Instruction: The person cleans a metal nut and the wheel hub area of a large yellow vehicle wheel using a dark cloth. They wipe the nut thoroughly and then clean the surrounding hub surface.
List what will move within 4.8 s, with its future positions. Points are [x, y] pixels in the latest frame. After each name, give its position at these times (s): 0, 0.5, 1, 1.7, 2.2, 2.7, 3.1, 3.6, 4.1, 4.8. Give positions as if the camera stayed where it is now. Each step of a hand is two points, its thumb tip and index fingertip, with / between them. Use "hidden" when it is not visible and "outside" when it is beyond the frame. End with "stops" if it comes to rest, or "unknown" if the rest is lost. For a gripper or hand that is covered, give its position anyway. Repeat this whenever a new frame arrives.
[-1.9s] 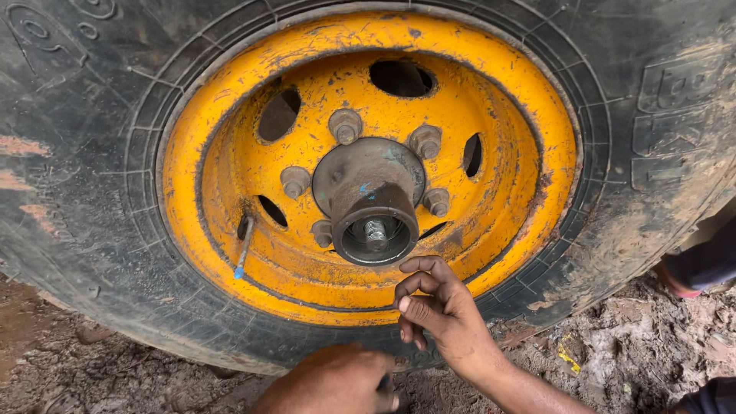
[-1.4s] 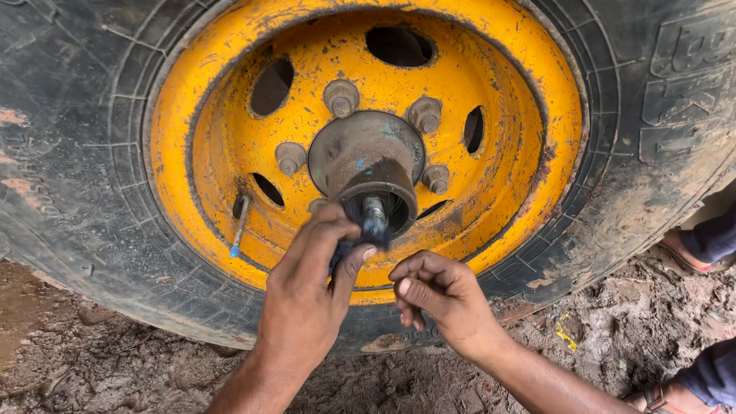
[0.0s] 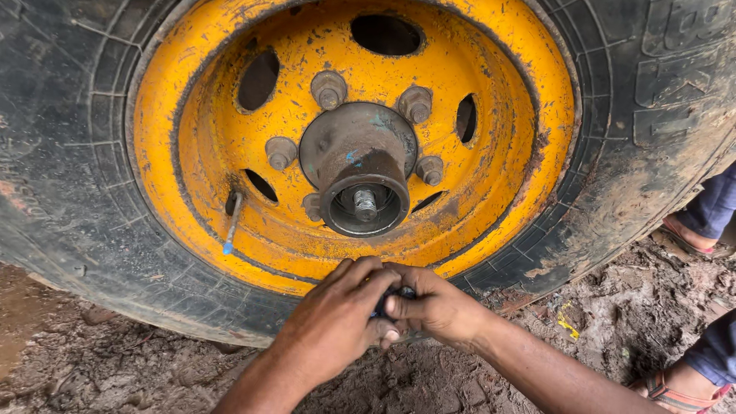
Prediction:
dark cloth wad: [391, 301] [385, 313] [335, 257] [323, 253] [324, 259] [331, 266] [331, 266] [331, 266] [333, 257] [320, 308]
greasy metal nut: hidden hidden hidden hidden hidden [542, 300] [429, 331] [395, 315] [287, 248] [269, 238]
left hand: [389, 332]/[388, 283] [366, 323]/[359, 291] [306, 301]/[328, 252] [297, 270]/[302, 241] [314, 288]/[316, 253] [434, 363]/[430, 295] [427, 385]/[428, 324] [388, 349]/[401, 291] [284, 270]/[296, 234] [279, 254]/[276, 226]
right hand: [385, 306]/[366, 296] [390, 268]/[357, 289] [380, 292]/[366, 294] outside outside [526, 337]/[543, 267] [426, 371]/[413, 308] [408, 380]/[388, 283] [357, 285]/[338, 247] [330, 280]/[319, 286]

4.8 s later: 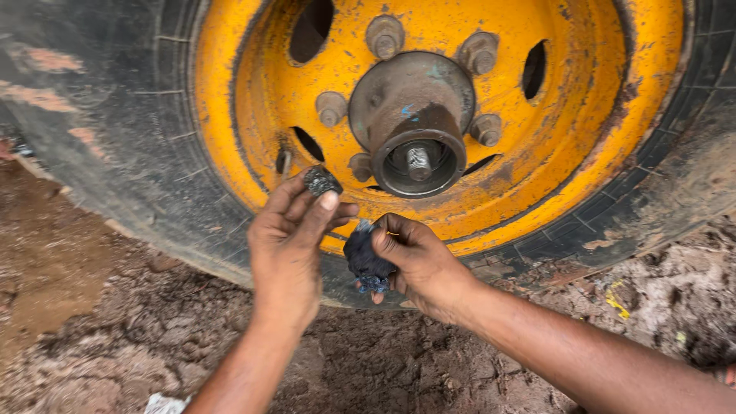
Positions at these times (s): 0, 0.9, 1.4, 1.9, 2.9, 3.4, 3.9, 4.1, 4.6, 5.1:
dark cloth wad: [368, 259] [191, 319] [270, 322] [357, 326] [422, 219] stops
greasy metal nut: [322, 183] [26, 127] [237, 180] [351, 208] [368, 250] [410, 276] [414, 291] [377, 259] [393, 273] [396, 263]
small blue cloth scrap: hidden [442, 376] hidden hidden [432, 267] [416, 231] [431, 324] [449, 257] [412, 256] [407, 253]
left hand: [332, 198]/[328, 173] [5, 230]/[35, 190] [124, 269]/[150, 237] [358, 238]/[353, 200] [354, 266]/[372, 253] [411, 301]/[421, 271] [405, 315]/[402, 258] [376, 277]/[389, 255] [383, 277]/[399, 281] [395, 282]/[401, 261]
right hand: [378, 231]/[366, 238] [449, 376]/[465, 372] [611, 382]/[617, 385] [372, 322]/[368, 328] [450, 274]/[443, 248] [416, 264]/[414, 257] [429, 299]/[424, 309] [452, 260]/[440, 253] [419, 295]/[408, 270] [415, 292]/[407, 280]

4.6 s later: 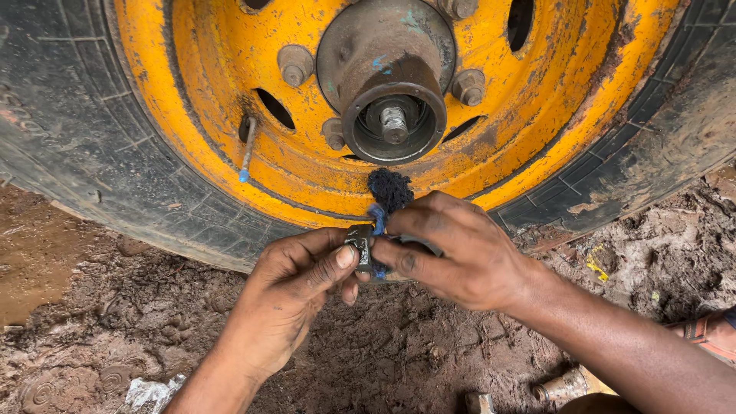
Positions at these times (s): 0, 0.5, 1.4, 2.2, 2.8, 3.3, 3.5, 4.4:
greasy metal nut: [359, 250] [362, 238] [367, 231] [398, 259] [340, 229] [361, 241] [348, 230] [359, 234]
small blue cloth scrap: [378, 230] [374, 228] [385, 208] [418, 245] [436, 203] [377, 214] [364, 277] [378, 258]
left hand: [347, 254]/[366, 258] [361, 260]/[368, 237] [375, 261]/[368, 222] [394, 290]/[378, 225] [321, 245]/[344, 223] [355, 254]/[370, 245] [348, 256]/[354, 224] [371, 271]/[361, 242]
right hand: [388, 271]/[374, 246] [384, 269]/[375, 256] [383, 245]/[384, 228] [411, 253]/[404, 259] [453, 193]/[448, 196] [386, 240]/[389, 222] [380, 270]/[379, 258] [389, 266]/[385, 240]

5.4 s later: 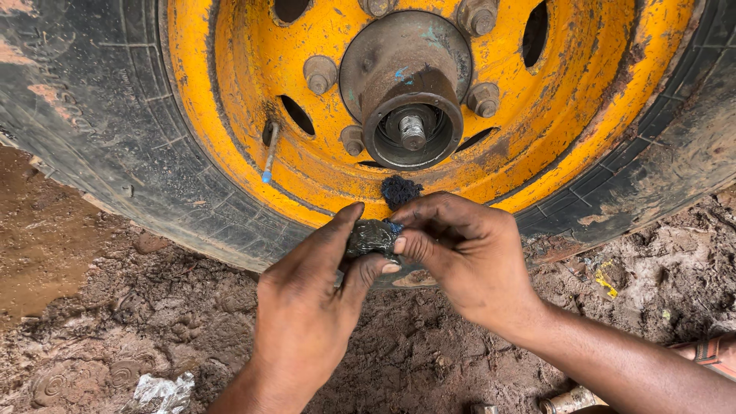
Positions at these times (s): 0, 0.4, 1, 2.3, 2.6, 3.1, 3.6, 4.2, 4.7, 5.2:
greasy metal nut: [371, 239] [366, 235] [380, 247] [343, 255] [356, 251] [359, 248] [350, 230] [358, 186] [394, 222] [390, 215]
small blue cloth scrap: [396, 230] [400, 247] [400, 235] [399, 218] [407, 234] [380, 240] [376, 258] [411, 193] [419, 198] [417, 211]
left hand: [382, 260]/[353, 206] [376, 260]/[344, 204] [387, 272]/[370, 215] [353, 272]/[338, 253] [363, 269]/[353, 234] [369, 267]/[361, 238] [353, 245]/[351, 222] [371, 206]/[365, 192] [393, 246]/[393, 230] [393, 238]/[380, 223]
right hand: [398, 240]/[396, 221] [408, 243]/[402, 231] [413, 230]/[403, 223] [441, 228]/[420, 200] [425, 234]/[410, 196] [391, 245]/[379, 225] [387, 265]/[383, 250] [425, 193]/[421, 181] [432, 191]/[426, 185] [412, 225]/[413, 203]

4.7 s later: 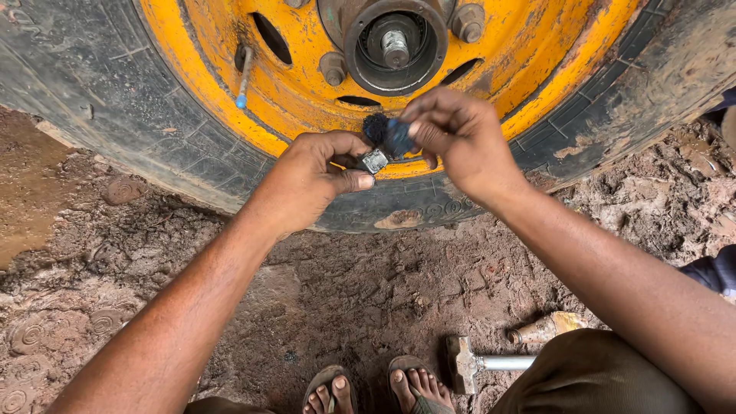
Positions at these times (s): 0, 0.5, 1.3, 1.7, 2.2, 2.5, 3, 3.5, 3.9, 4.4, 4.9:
greasy metal nut: [373, 161] [368, 153] [355, 169] [352, 136] [352, 143] [367, 136] [364, 134] [364, 132] [355, 131] [371, 145] [358, 119]
small blue cloth scrap: [398, 137] [396, 148] [406, 130] [412, 119] [380, 146] [387, 123] [381, 131] [381, 110] [380, 134] [385, 151] [397, 105]
left hand: [371, 185]/[372, 169] [371, 176]/[358, 161] [365, 185]/[355, 182] [356, 158]/[353, 149] [358, 157]/[355, 154] [371, 155]/[369, 145] [366, 146]/[350, 129] [371, 154]/[373, 115] [354, 137]/[366, 120] [368, 149]/[384, 134] [357, 135]/[363, 100]
right hand: [411, 129]/[405, 123] [390, 162]/[392, 139] [377, 182]/[372, 157] [412, 136]/[395, 104] [385, 156]/[375, 137] [391, 128]/[387, 106] [391, 132]/[386, 109] [386, 142]/[383, 119] [401, 144]/[396, 128] [410, 155]/[393, 137] [420, 105]/[411, 87]

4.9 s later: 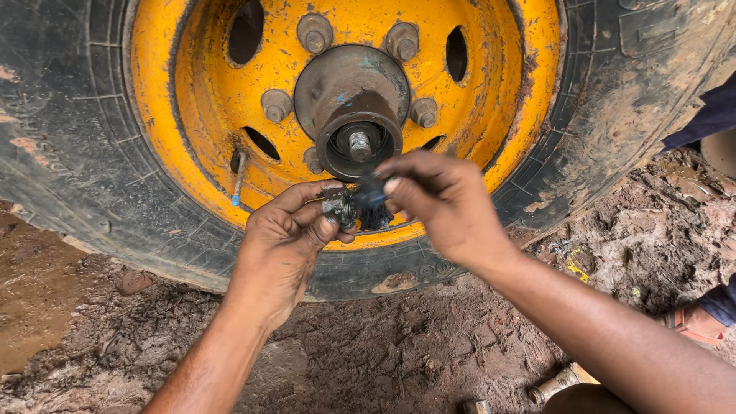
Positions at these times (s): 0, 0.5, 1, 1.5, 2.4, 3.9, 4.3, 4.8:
dark cloth wad: [375, 216] [375, 216] [375, 216] [375, 216] [375, 216] [375, 216] [332, 205] [256, 225]
greasy metal nut: [338, 208] [337, 209] [334, 209] [351, 218] [356, 222] [330, 198] [321, 216] [300, 200]
small blue cloth scrap: [370, 191] [376, 190] [362, 209] [368, 216] [383, 203] hidden hidden hidden
left hand: [338, 222]/[341, 191] [343, 231]/[336, 190] [344, 233]/[335, 190] [355, 233]/[352, 200] [373, 255]/[358, 213] [318, 203]/[334, 179] [308, 222]/[325, 199] [301, 204]/[304, 182]
right hand: [389, 189]/[380, 175] [391, 181]/[380, 174] [379, 205]/[373, 206] [391, 212]/[375, 214] [379, 201]/[387, 195] [510, 333]/[517, 335] [378, 224]/[361, 200] [358, 234]/[348, 217]

